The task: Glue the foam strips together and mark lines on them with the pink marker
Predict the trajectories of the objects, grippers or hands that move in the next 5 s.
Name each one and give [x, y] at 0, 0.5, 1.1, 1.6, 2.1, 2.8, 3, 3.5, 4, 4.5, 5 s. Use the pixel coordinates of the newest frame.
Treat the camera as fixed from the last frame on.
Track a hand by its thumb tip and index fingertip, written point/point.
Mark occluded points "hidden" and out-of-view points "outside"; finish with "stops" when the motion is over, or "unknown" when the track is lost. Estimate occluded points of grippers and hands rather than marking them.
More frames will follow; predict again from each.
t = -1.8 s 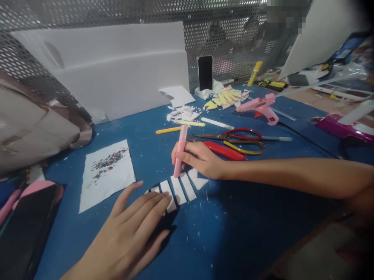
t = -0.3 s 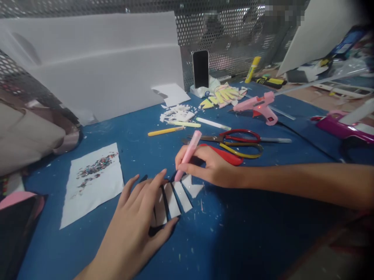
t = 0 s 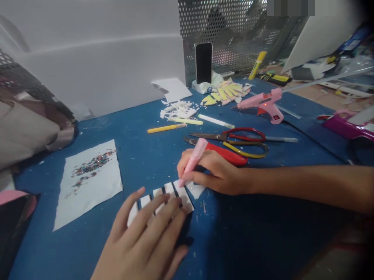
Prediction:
pink marker: [193, 161] [192, 175] [193, 171] [191, 169] [188, 172] [187, 166] [186, 164] [188, 165] [190, 171] [189, 169] [192, 167]
left hand: [185, 234]/[188, 207] [193, 250]/[194, 221] [193, 246]/[195, 220] [194, 246]/[196, 220] [193, 246]/[196, 220] [192, 243]/[193, 217] [192, 244]/[193, 217] [192, 243]/[193, 217] [191, 245]/[193, 218] [192, 244]/[194, 217] [191, 242]/[194, 216]
right hand: [183, 179]/[187, 189] [181, 191]/[185, 193] [181, 190]/[186, 194] [180, 190]/[183, 194] [180, 193]/[183, 194] [178, 187]/[187, 196] [178, 184]/[189, 195] [179, 186]/[189, 196] [180, 191]/[183, 196] [181, 191]/[187, 197] [182, 189]/[190, 197]

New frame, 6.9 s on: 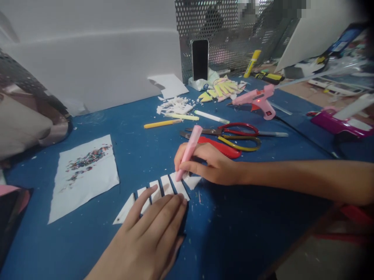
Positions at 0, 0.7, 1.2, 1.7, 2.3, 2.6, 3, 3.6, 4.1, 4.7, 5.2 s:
pink marker: [189, 152] [190, 188] [190, 157] [183, 158] [188, 163] [189, 167] [197, 171] [195, 143] [189, 153] [194, 144] [187, 156]
left hand: [186, 232]/[190, 207] [184, 230]/[190, 206] [185, 232]/[190, 207] [183, 231]/[190, 208] [182, 232]/[191, 207] [181, 230]/[190, 208] [184, 231]/[190, 208] [180, 229]/[191, 208] [186, 241]/[200, 206] [169, 210]/[170, 217] [187, 278]/[195, 261]
right hand: [179, 171]/[184, 182] [177, 191]/[181, 192] [181, 177]/[184, 185] [176, 177]/[181, 184] [178, 184]/[181, 189] [180, 185]/[184, 189] [180, 188]/[181, 190] [183, 154]/[186, 163] [181, 167]/[185, 174] [187, 155]/[189, 153] [181, 166]/[169, 167]

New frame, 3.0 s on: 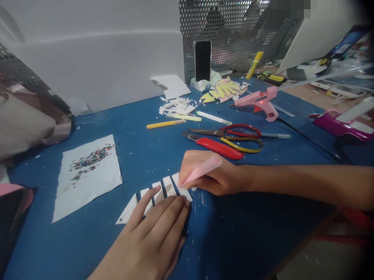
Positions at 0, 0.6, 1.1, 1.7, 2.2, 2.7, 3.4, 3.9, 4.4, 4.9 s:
pink marker: [200, 171] [199, 143] [193, 154] [198, 144] [192, 156] [187, 161] [190, 159] [191, 153] [193, 159] [196, 160]
left hand: [188, 231]/[193, 208] [184, 229]/[194, 208] [188, 240]/[204, 207] [173, 210]/[174, 217] [191, 278]/[199, 261] unknown
right hand: [184, 189]/[185, 191] [188, 155]/[189, 164] [185, 168]/[189, 174] [191, 155]/[193, 154] [186, 166]/[173, 167] [181, 170]/[169, 171] [182, 168]/[170, 169] [185, 168]/[190, 173] [189, 174]/[190, 177] [191, 176]/[190, 180]

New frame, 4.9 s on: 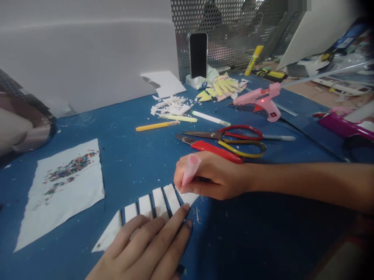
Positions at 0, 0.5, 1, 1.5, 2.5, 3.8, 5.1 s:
pink marker: [189, 171] [189, 172] [189, 170] [190, 167] [188, 173] [186, 162] [191, 161]
right hand: [183, 193]/[182, 196] [181, 196]/[186, 197] [181, 195]/[187, 196] [183, 191]/[186, 194] [181, 198]/[187, 199] [177, 184]/[185, 194] [180, 186]/[187, 197]

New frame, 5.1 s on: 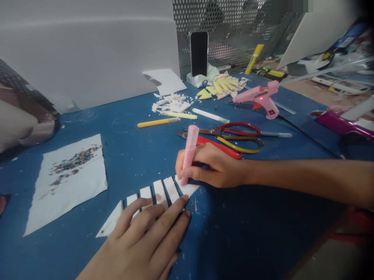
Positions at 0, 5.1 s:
pink marker: [189, 154] [197, 196]
left hand: [182, 246]/[189, 216] [177, 240]/[185, 211]
right hand: [179, 176]/[186, 187] [179, 193]/[184, 194]

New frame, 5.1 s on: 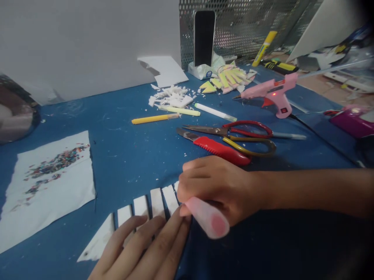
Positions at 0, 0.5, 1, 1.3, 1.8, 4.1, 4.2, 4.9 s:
pink marker: [204, 215] [199, 165] [189, 174] [192, 170] [206, 186] [197, 158] [196, 159] [184, 124]
left hand: [177, 263]/[187, 226] [188, 272]/[190, 225] [185, 269]/[189, 226] [181, 263]/[190, 225] [181, 263]/[189, 223] [183, 265]/[185, 223] [182, 264]/[186, 223] [132, 241]/[158, 206]
right hand: [182, 211]/[188, 211] [187, 195]/[190, 200] [181, 201]/[190, 205] [182, 198]/[190, 202] [185, 207]/[190, 210] [182, 187]/[186, 190] [182, 188]/[186, 191] [184, 143]/[172, 126]

